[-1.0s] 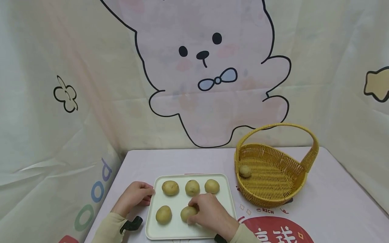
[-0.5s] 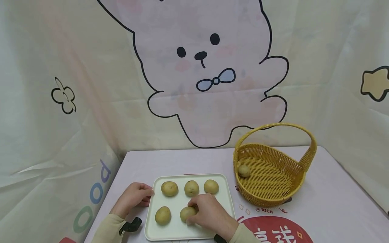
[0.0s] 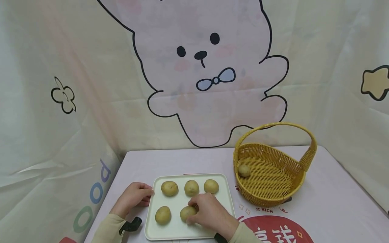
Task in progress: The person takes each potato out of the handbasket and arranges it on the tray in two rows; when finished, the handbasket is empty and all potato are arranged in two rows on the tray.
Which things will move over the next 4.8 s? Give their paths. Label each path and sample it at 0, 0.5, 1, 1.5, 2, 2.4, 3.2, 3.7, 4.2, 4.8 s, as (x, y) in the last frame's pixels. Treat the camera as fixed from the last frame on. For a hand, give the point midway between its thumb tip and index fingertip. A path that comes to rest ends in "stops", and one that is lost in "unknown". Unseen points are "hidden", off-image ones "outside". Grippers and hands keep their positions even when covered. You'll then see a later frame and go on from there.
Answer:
small yellow potato: (244, 170) (244, 170) (244, 170) (244, 170) (244, 170) (244, 170) (252, 167) (246, 179) (221, 199) (213, 208)
right hand: (190, 218) (202, 204) (249, 171) (252, 168) (247, 171) (246, 171) (255, 168) (249, 180) (224, 202) (215, 211)

